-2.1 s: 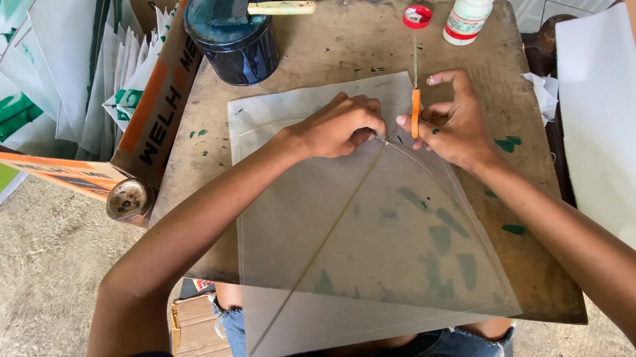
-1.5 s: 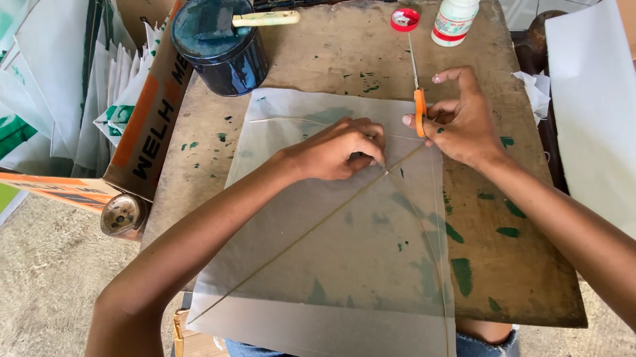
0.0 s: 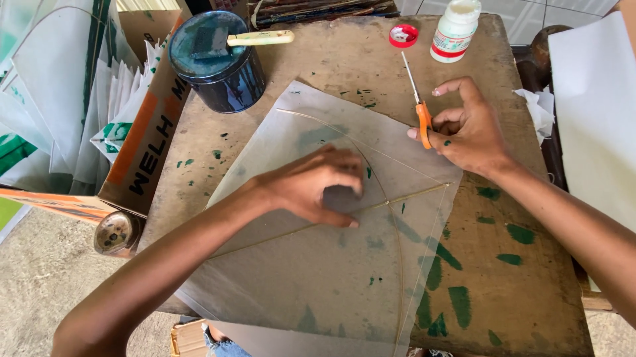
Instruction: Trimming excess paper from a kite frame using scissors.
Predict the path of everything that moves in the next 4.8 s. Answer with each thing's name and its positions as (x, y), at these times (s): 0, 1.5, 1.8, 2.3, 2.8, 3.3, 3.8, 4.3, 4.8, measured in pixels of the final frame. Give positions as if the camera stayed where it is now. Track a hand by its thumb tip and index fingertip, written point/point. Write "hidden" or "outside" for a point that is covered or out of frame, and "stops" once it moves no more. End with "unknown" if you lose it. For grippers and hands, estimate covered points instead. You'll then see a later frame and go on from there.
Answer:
orange-handled scissors: (420, 109) (367, 116) (344, 114) (345, 119) (360, 107) (364, 108) (333, 119) (329, 123) (330, 122)
white paper kite with bamboo frame: (326, 218) (323, 220) (319, 220) (323, 220) (328, 219) (334, 216) (311, 222) stops
left hand: (353, 223)/(362, 201) (236, 170)/(230, 168) (232, 167)/(233, 163) (237, 164)/(240, 164) (251, 144)/(224, 151) (254, 137)/(259, 136) (227, 141)/(231, 140) (252, 136)/(265, 123) (277, 135)/(277, 127)
right hand: (412, 135)/(436, 91) (363, 136)/(383, 104) (350, 136)/(356, 105) (354, 140)/(356, 109) (354, 129)/(369, 105) (358, 130)/(375, 100) (340, 138)/(343, 105) (339, 142)/(342, 112) (329, 142)/(338, 114)

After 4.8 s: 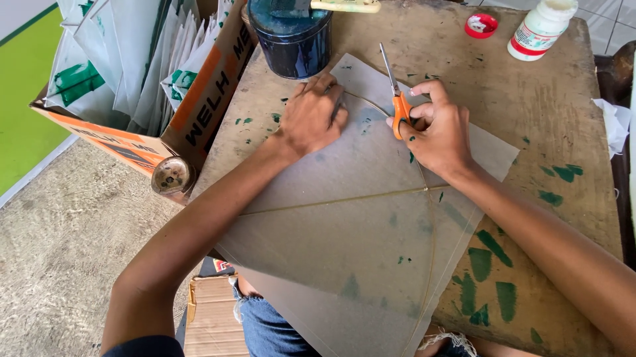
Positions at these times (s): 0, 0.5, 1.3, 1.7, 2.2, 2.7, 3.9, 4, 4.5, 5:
orange-handled scissors: (399, 102) (388, 98) (390, 80) (400, 77) (390, 85) (386, 113) (385, 110) (383, 111) (382, 109) (389, 106)
left hand: (341, 107)/(341, 99) (354, 123)/(340, 99) (354, 121)/(343, 87) (361, 123)/(342, 86) (374, 132)/(354, 85) (377, 141)/(355, 86) (364, 151)/(347, 105) (365, 151)/(346, 104) (371, 143)/(350, 87) (372, 139)/(360, 91)
right hand: (394, 121)/(410, 95) (384, 118)/(401, 93) (372, 97)/(395, 79) (383, 91)/(408, 62) (389, 103)/(411, 60) (395, 130)/(402, 81) (383, 127)/(401, 82) (383, 129)/(396, 81) (382, 126)/(394, 79) (382, 123)/(401, 78)

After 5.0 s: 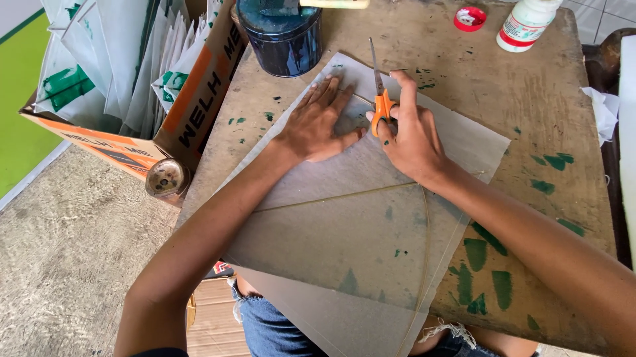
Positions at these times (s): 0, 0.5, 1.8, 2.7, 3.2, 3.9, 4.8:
orange-handled scissors: (382, 101) (378, 106) (490, 133) (508, 125) (523, 130) (522, 138) (562, 145)
white paper kite with bamboo frame: (353, 196) (354, 196) (355, 194) (363, 192) (363, 192) (367, 189) (359, 193)
left hand: (365, 135)/(352, 88) (365, 133)/(356, 87) (378, 136)/(377, 97) (450, 115)/(462, 125) (462, 134)/(481, 114) (476, 133)/(474, 126) (483, 126)/(477, 127)
right hand: (375, 119)/(392, 73) (374, 125)/(387, 77) (472, 157)/(485, 107) (484, 151)/(510, 100) (508, 162)/(523, 105) (507, 168)/(518, 109) (563, 168)/(543, 166)

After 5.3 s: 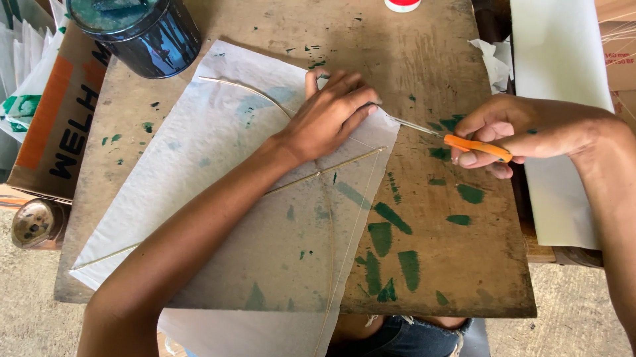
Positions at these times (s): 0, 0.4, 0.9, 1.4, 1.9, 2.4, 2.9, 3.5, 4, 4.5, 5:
orange-handled scissors: (453, 141) (464, 136) (462, 142) (459, 148) (444, 157) (428, 149) (424, 146) stops
left hand: (373, 107)/(370, 110) (378, 105)/(371, 108) (396, 106)/(392, 107) (393, 107)/(391, 107) (398, 98)/(397, 100) (402, 97)/(400, 104) (403, 89)/(398, 100) (401, 92)/(398, 100) stops
right hand: (462, 168)/(465, 173) (475, 161)/(462, 167) (464, 167)/(477, 183) (462, 174)/(479, 181) (450, 180)/(478, 183) (434, 172)/(451, 179) (430, 169)/(446, 174) stops

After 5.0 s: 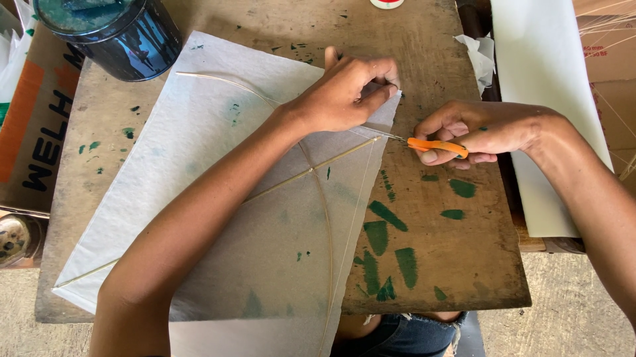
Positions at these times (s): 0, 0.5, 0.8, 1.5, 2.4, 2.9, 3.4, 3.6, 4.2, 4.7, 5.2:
right hand: (422, 165)/(439, 170) (425, 161)/(443, 166) (425, 163)/(441, 169) (427, 164)/(441, 168) (423, 163)/(434, 168) (425, 162)/(433, 169) (424, 167)/(435, 171) (424, 166)/(437, 172) (415, 162)/(429, 166) stops

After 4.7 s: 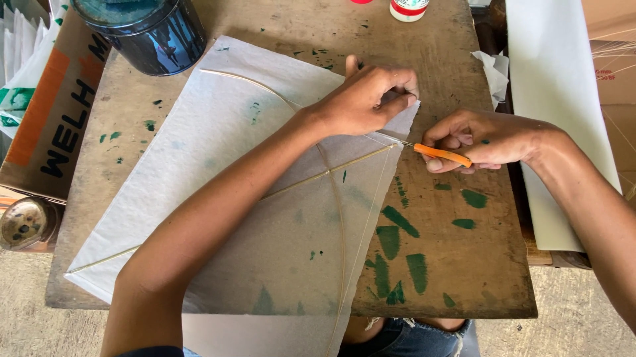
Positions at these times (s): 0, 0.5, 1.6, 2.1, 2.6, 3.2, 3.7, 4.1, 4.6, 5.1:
orange-handled scissors: (420, 148) (420, 149) (410, 143) (408, 145) (406, 142) (401, 141) (399, 141) (400, 141) (396, 139) (390, 135)
left hand: (409, 98)/(406, 107) (409, 98)/(403, 106) (411, 97)/(406, 107) (410, 98)/(404, 106) (412, 96)/(406, 106) (410, 96)/(405, 105) (403, 76)/(375, 93) (368, 90)/(353, 99) (372, 86)/(355, 95) (371, 85)/(355, 94)
right hand: (430, 171)/(439, 174) (429, 172)/(440, 176) (419, 165)/(428, 166) (417, 168)/(429, 171) (414, 162)/(424, 166) (406, 162)/(419, 166) (408, 164)/(414, 167) (406, 165)/(413, 168) (402, 160)/(406, 163) (395, 158)/(372, 127)

